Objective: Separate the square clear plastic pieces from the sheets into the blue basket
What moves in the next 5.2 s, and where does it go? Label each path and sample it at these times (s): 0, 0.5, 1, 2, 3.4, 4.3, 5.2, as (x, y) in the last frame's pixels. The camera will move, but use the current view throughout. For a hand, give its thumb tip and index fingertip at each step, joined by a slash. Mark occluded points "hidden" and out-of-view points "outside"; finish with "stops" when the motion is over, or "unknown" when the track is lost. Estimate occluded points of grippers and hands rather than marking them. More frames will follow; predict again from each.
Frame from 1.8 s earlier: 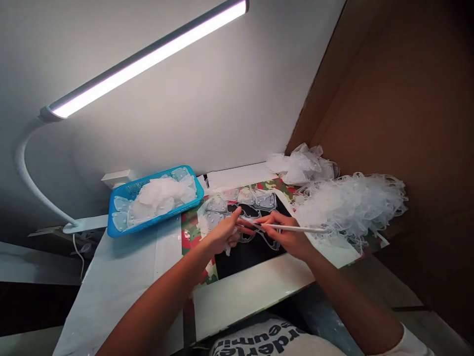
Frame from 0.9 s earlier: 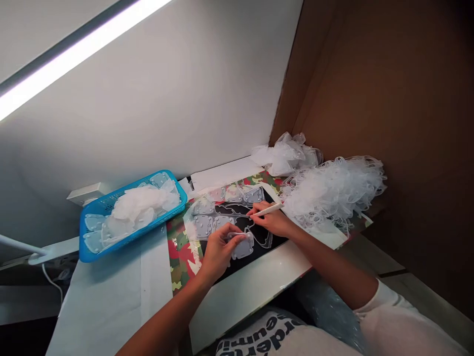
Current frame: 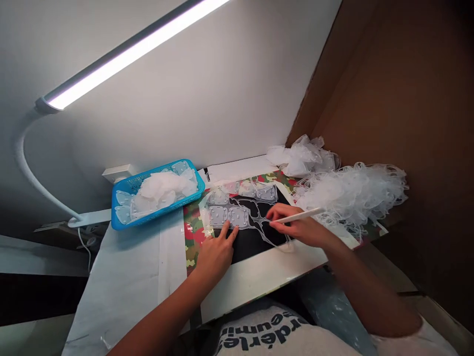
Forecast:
white flat stick tool: (296, 217) (257, 223) (260, 228) (273, 224) (282, 224) (285, 231) (252, 227)
square clear plastic piece: (238, 217) (238, 217) (234, 215) (234, 226) (236, 243) (201, 216) hidden
left hand: (225, 244)/(236, 228) (225, 249)/(234, 230) (224, 251)/(235, 230) (243, 214)/(238, 220) (239, 230)/(233, 231) (196, 202)/(190, 205) (227, 257)/(227, 237)
right hand: (271, 225)/(274, 228) (240, 228)/(245, 231) (240, 220)/(239, 223) (248, 225)/(253, 229) (254, 226)/(260, 232) (255, 227)/(256, 232) (234, 234)/(238, 238)

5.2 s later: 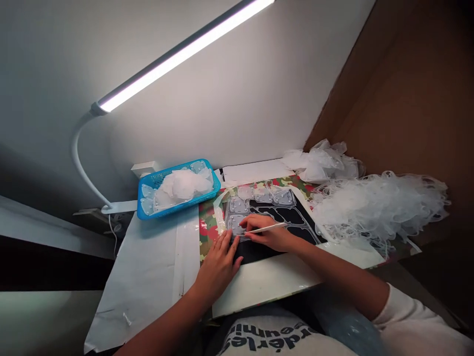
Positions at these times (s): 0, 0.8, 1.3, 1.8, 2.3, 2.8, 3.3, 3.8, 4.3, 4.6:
white flat stick tool: (267, 228) (263, 232) (289, 194) (259, 238) (275, 197) (278, 238) (270, 200) (262, 209) (290, 242) (289, 245)
square clear plastic piece: (237, 224) (237, 224) (237, 224) (237, 224) (244, 201) (239, 228) (244, 232) (241, 239) (240, 249) (240, 252)
left hand: (239, 256)/(240, 236) (234, 255)/(238, 239) (231, 256)/(239, 240) (232, 257)/(240, 241) (231, 258)/(239, 242) (247, 219)/(248, 228) (249, 230)/(248, 230) (246, 235)/(247, 240) (238, 246)/(242, 244) (240, 248)/(241, 246)
right hand: (248, 234)/(252, 238) (245, 236)/(248, 241) (263, 197)/(265, 201) (244, 238)/(245, 240) (256, 197)/(257, 203) (251, 235)/(256, 240) (249, 214)/(258, 216) (248, 218)/(255, 219) (266, 238)/(273, 244) (267, 241)/(273, 248)

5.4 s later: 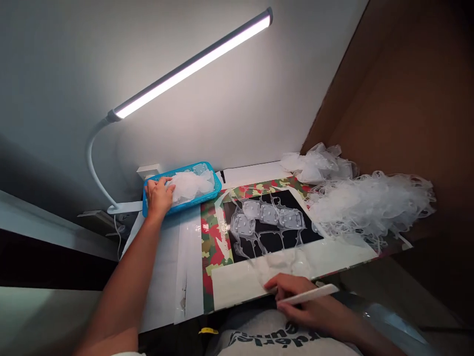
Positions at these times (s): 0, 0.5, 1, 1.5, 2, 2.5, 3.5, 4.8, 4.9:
white flat stick tool: (308, 295) (268, 230) (263, 232) (290, 199) (280, 234) (264, 205) (318, 268) (294, 231) (293, 232)
clear die-cut plastic sheet: (267, 232) (268, 230) (268, 230) (263, 231) (270, 224) (268, 232) (262, 233) (256, 220) (256, 220)
square clear plastic piece: (243, 225) (243, 225) (243, 225) (255, 203) (238, 224) (236, 228) hidden hidden hidden
left hand: (175, 181)/(171, 179) (247, 253)/(246, 235) (247, 255)/(245, 239) (245, 258)/(246, 240) (244, 214)/(249, 222) (242, 224)/(242, 229) (227, 245)/(227, 250) (262, 250)/(267, 236) (262, 250)/(267, 236)
right hand: (282, 302)/(281, 302) (250, 233)/(251, 234) (248, 235)/(251, 239) (267, 196)/(266, 200) (253, 231)/(255, 235) (242, 213)/(245, 218) (287, 254)/(289, 262) (274, 234)/(278, 237) (273, 234)/(277, 237)

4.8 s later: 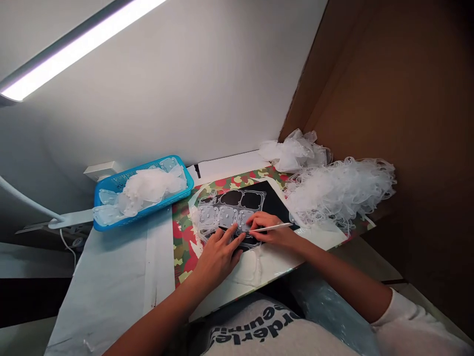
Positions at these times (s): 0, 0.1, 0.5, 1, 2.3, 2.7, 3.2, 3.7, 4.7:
white flat stick tool: (270, 227) (270, 228) (268, 242) (304, 194) (274, 199) (275, 198) (290, 266) (260, 273) (264, 277)
square clear plastic piece: (247, 218) (247, 218) (244, 217) (265, 200) (264, 218) (214, 218) (227, 240) (221, 258) (215, 257)
left hand: (240, 250)/(245, 235) (240, 250)/(245, 234) (238, 252)/(246, 235) (239, 252)/(246, 236) (238, 229)/(240, 232) (200, 223)/(194, 224) (216, 227)/(211, 230) (228, 244)/(232, 240) (231, 247)/(233, 245)
right hand: (251, 232)/(255, 235) (250, 232)/(254, 235) (250, 235)/(249, 239) (277, 192)/(283, 199) (260, 200)/(259, 203) (265, 200)/(266, 205) (255, 226)/(244, 226) (237, 249)/(239, 245) (236, 252)/(236, 249)

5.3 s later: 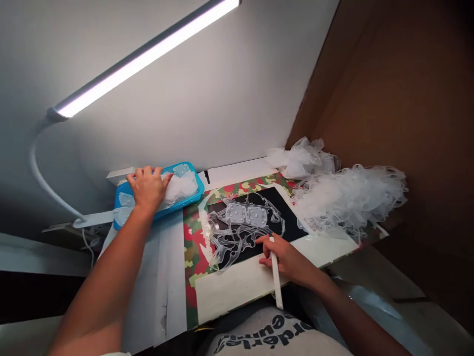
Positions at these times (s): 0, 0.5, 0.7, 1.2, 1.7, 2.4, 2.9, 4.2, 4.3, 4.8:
white flat stick tool: (276, 274) (287, 213) (280, 217) (276, 220) (279, 232) (295, 205) (283, 199) (247, 222) (246, 224) (247, 228)
square clear plastic piece: (236, 213) (236, 213) (236, 213) (236, 213) (236, 213) (236, 213) (236, 213) (236, 213) (236, 213) (225, 213)
left hand: (173, 171)/(164, 169) (259, 250)/(258, 229) (256, 247)/(255, 229) (255, 248)/(256, 229) (254, 248)/(255, 228) (262, 211)/(260, 214) (261, 216)/(258, 217) (227, 239)/(228, 231) stops
right hand: (263, 262)/(268, 261) (264, 211)/(259, 215) (259, 222)/(262, 224) (258, 225)/(262, 227) (263, 215)/(258, 215) (266, 209)/(272, 214) (263, 205)/(269, 210) (230, 227)/(235, 231) (230, 227)/(235, 231) (236, 216)/(234, 219)

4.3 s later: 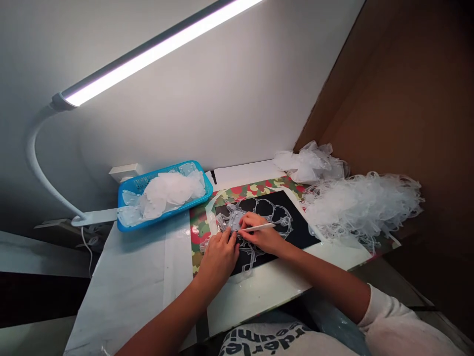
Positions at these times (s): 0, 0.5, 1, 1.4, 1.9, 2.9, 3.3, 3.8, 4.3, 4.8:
white flat stick tool: (257, 227) (258, 233) (290, 236) (284, 209) (338, 196) (382, 153) (292, 162) (306, 163) (291, 209) (271, 265)
clear die-cut plastic sheet: (252, 226) (250, 229) (243, 242) (246, 243) (270, 218) (350, 200) hidden hidden hidden hidden
square clear plastic piece: (236, 221) (236, 216) (240, 213) (242, 235) (241, 231) (166, 186) hidden hidden hidden hidden
clear die-cut plastic sheet: hidden hidden hidden hidden hidden hidden (291, 159) (290, 156) (282, 193) (267, 213)
left hand: (235, 243)/(237, 234) (233, 246)/(237, 235) (240, 203)/(245, 225) (251, 227)/(251, 228) (246, 221)/(247, 222) (177, 167)/(172, 175) (211, 168)/(210, 169) (239, 197)/(242, 200) (246, 202)/(245, 198) (266, 212)/(262, 195)
right hand: (241, 230)/(246, 235) (247, 220)/(244, 222) (258, 224)/(258, 229) (260, 217)/(266, 223) (300, 189)/(303, 196) (367, 138)/(360, 146) (291, 154)/(293, 157) (300, 149)/(298, 151) (281, 201)/(281, 194) (255, 248)/(253, 240)

